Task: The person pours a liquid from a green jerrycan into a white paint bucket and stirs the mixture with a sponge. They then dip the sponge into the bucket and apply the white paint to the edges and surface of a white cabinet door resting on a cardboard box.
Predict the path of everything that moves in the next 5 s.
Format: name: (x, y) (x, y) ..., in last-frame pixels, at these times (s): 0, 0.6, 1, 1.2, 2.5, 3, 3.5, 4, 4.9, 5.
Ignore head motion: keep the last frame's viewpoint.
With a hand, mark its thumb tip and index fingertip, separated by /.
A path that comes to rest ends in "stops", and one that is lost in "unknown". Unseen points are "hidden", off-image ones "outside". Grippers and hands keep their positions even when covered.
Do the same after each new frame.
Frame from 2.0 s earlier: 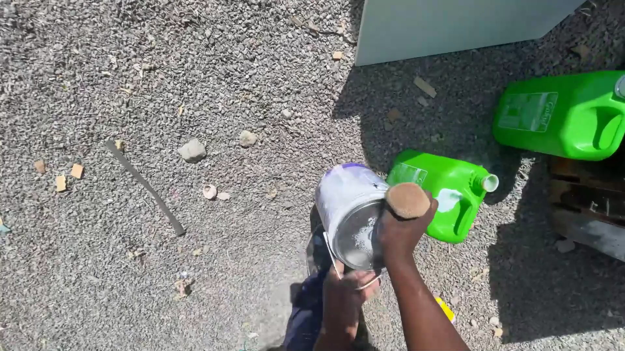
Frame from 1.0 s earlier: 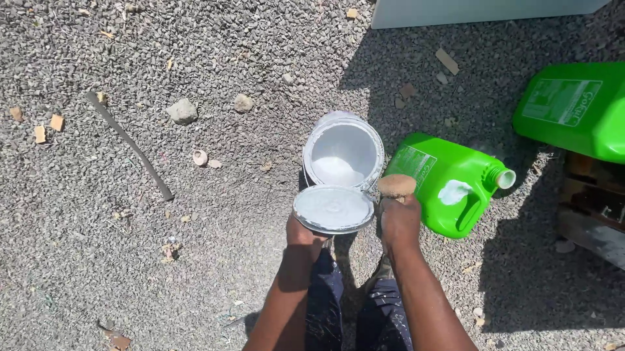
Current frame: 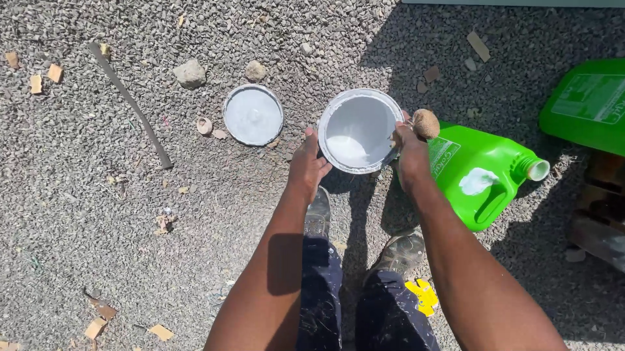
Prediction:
white and purple paint bucket: (360, 131) (356, 182) (390, 127) stops
tan sponge: (424, 124) (424, 178) (509, 228) (535, 233) (461, 153) (428, 135) (422, 142) (426, 149) (485, 186) (492, 203)
green jerrycan with white paint smear: (478, 175) (478, 175) (478, 175) (478, 175) (458, 212) (455, 225) (461, 236) (471, 246) (454, 204) (448, 197)
small white jerrycan cap: (538, 170) (538, 170) (538, 170) (538, 170) (400, 221) (377, 218) (374, 216) (379, 218) (415, 206) (429, 204)
left hand: (308, 129)/(313, 136) (322, 162)/(318, 171) (392, 175)/(367, 165) (480, 195)/(474, 193) (396, 223)/(403, 233) (375, 222)/(382, 230) (373, 220)/(380, 230) (377, 222)/(384, 235) (409, 210)/(411, 222) (421, 208)/(420, 218)
right hand: (389, 107)/(385, 115) (395, 175)/(386, 187) (477, 205)/(474, 216) (511, 214)/(505, 207) (454, 171)/(468, 189) (433, 157)/(443, 177) (428, 162)/(440, 183) (433, 170)/(446, 190) (471, 204)/(473, 226) (471, 209)/(464, 186)

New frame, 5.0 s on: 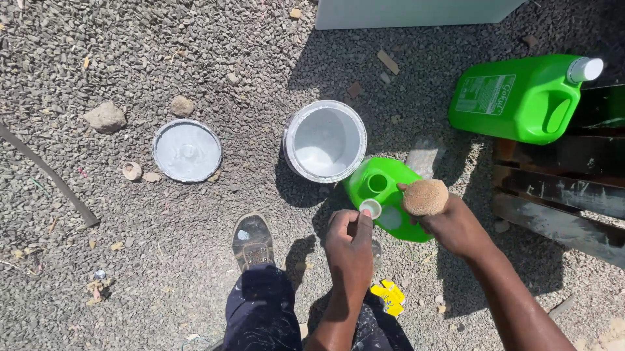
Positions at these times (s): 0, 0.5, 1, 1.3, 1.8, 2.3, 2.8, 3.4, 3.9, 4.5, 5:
white and purple paint bucket: (325, 141) (325, 141) (325, 141) (325, 141) (325, 141) (325, 141) (325, 141) (331, 177) (322, 208) (334, 214) (329, 214)
tan sponge: (425, 197) (446, 196) (445, 195) (445, 191) (493, 123) (333, 217) (281, 225) (228, 234) (248, 219) (259, 220) (254, 220)
green jerrycan with white paint smear: (389, 198) (393, 181) (401, 175) (401, 178) (422, 134) (413, 137) stops
small white jerrycan cap: (370, 209) (423, 195) (426, 185) (421, 186) (468, 111) (456, 112) stops
left hand: (365, 214)/(367, 223) (406, 200)/(405, 210) (409, 191)/(408, 207) (409, 190)/(403, 208) (368, 178)/(373, 193) (357, 216)/(343, 211) (299, 214)/(305, 216) (245, 218)/(260, 222) (271, 212)/(266, 193) (278, 217)/(280, 203) (273, 217)/(283, 246)
right hand: (408, 206)/(399, 186) (424, 192)/(422, 185) (428, 186)/(424, 181) (428, 185)/(429, 175) (464, 118)/(451, 140) (333, 237)/(326, 240) (321, 182)/(329, 165) (338, 230)/(357, 198) (356, 245)/(360, 209) (368, 248)/(378, 215) (368, 249)/(378, 215)

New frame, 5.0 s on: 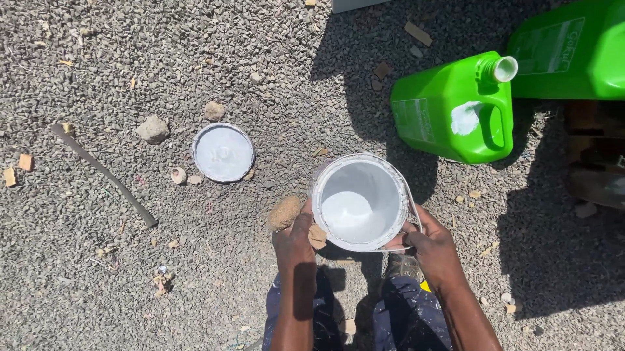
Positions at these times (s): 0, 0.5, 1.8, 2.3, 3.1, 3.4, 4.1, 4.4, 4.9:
white and purple paint bucket: (359, 202) (369, 192) (343, 206) (376, 204) (374, 185) (358, 172) (351, 199) (372, 209) (387, 222)
tan sponge: (286, 214) (293, 216) (279, 242) (313, 243) (302, 231) (279, 228) (276, 222) (299, 232) (313, 236)
left hand: (305, 210)/(316, 238) (313, 208)/(306, 247) (295, 235)/(312, 231) (313, 254)/(331, 266) (321, 223)/(328, 209) (299, 216)/(301, 202) (297, 212)/(301, 198) (321, 210)/(303, 215) (321, 212)/(322, 212)
right hand: (407, 238)/(417, 201) (416, 238)/(427, 193) (389, 247)/(396, 197) (423, 240)/(422, 193) (420, 225)/(431, 184) (406, 221)/(417, 171) (411, 234)/(398, 185) (430, 233)/(413, 190) (449, 237)/(428, 200)

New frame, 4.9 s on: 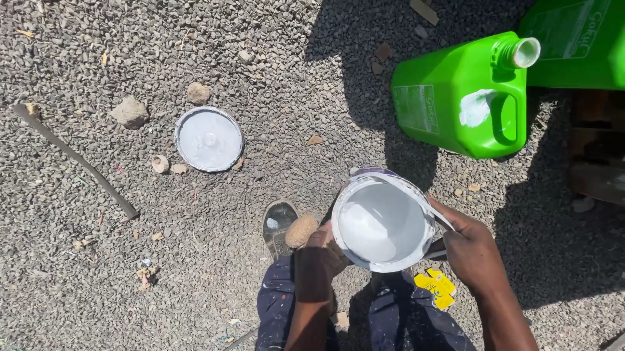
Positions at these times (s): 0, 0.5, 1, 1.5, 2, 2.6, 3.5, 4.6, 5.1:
white and purple paint bucket: (383, 220) (377, 208) (391, 219) (386, 218) (394, 213) (399, 206) (388, 207) (391, 206) (373, 184)
tan sponge: (302, 231) (295, 219) (310, 224) (309, 219) (305, 220) (316, 218) (303, 215) (295, 216) (273, 216)
left hand: (311, 205)/(312, 205) (319, 219)/(329, 209) (330, 223)/(337, 214) (332, 220)/(345, 230) (325, 224)/(330, 225) (341, 237)/(346, 211) (318, 212)/(324, 205) (320, 221)/(335, 207) (293, 214)/(309, 192)
right hand: (449, 238)/(427, 197) (441, 244)/(430, 194) (458, 237)/(437, 198) (448, 247)/(431, 201) (463, 239)/(442, 193) (465, 237)/(452, 190) (437, 230)/(426, 185) (457, 236)/(448, 197) (436, 227)/(431, 177)

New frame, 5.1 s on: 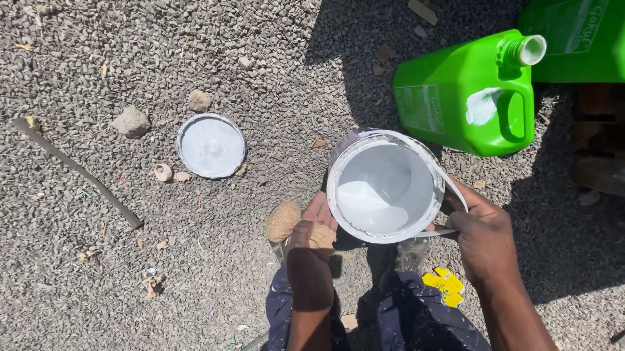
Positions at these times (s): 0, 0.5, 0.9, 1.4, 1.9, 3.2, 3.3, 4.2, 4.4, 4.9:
white and purple paint bucket: (385, 185) (392, 176) (379, 181) (378, 184) (367, 199) (354, 133) stops
tan sponge: (284, 221) (295, 217) (284, 215) (290, 210) (266, 210) (429, 185) (410, 174) (348, 195) (340, 201) (338, 205)
green jerrycan with white paint smear: (467, 95) (467, 95) (467, 95) (467, 95) (467, 95) (473, 129) (475, 146) (445, 198) (431, 194) (438, 228)
small white jerrycan cap: (531, 50) (531, 50) (531, 50) (531, 50) (531, 50) (531, 50) (531, 50) (377, 190) (364, 196) (353, 200)
left hand: (305, 219)/(320, 196) (323, 215)/(331, 198) (310, 212)/(323, 189) (312, 237)/(313, 203) (287, 202)/(295, 193) (461, 197)/(443, 197) (439, 179)/(416, 174) (367, 202)/(373, 215) (360, 208)/(365, 218) (356, 211)/(357, 209)
right hand: (450, 227)/(442, 176) (456, 221)/(457, 171) (438, 223)/(442, 179) (437, 223)/(435, 174) (427, 225)/(414, 183) (505, 139)/(515, 116) (491, 161)/(498, 133) (428, 207)/(435, 198) (418, 188)/(426, 188) (399, 184)/(418, 194)

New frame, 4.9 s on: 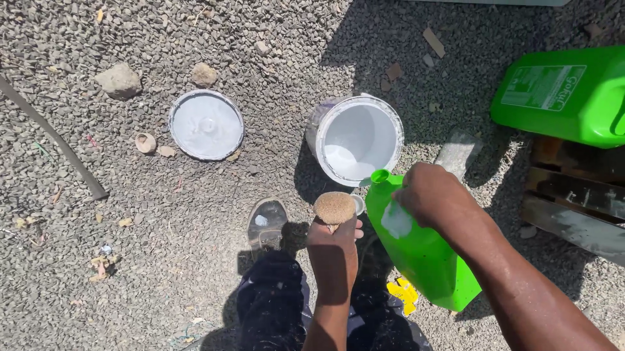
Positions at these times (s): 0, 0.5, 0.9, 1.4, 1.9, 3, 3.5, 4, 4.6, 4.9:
tan sponge: (335, 208) (331, 208) (330, 208) (350, 202) (379, 200) (335, 193) (324, 198) (328, 199) (332, 200) (339, 199)
green jerrycan with white paint smear: (423, 242) (429, 253) (432, 258) (430, 233) (452, 194) (426, 206) (419, 230) (432, 241) (439, 245) (438, 238)
small white jerrycan cap: (356, 205) (350, 205) (349, 204) (375, 201) (410, 201) (364, 185) (346, 191) (349, 193) (354, 194) (361, 193)
left hand: (353, 215)/(352, 214) (348, 215)/(347, 210) (346, 220)/(346, 213) (373, 213)/(363, 214) (408, 215)/(397, 203) (355, 199)/(354, 189) (345, 203)/(348, 205) (350, 202)/(345, 192) (353, 203)/(348, 195) (360, 200)/(354, 191)
right hand: (395, 197)/(410, 208) (395, 200)/(416, 200) (396, 197)/(419, 202) (407, 209)/(418, 213) (425, 203)/(442, 222) (408, 199)/(416, 210) (397, 191)/(410, 201) (400, 193)/(417, 189) (405, 190)/(419, 186) (405, 196)/(423, 195)

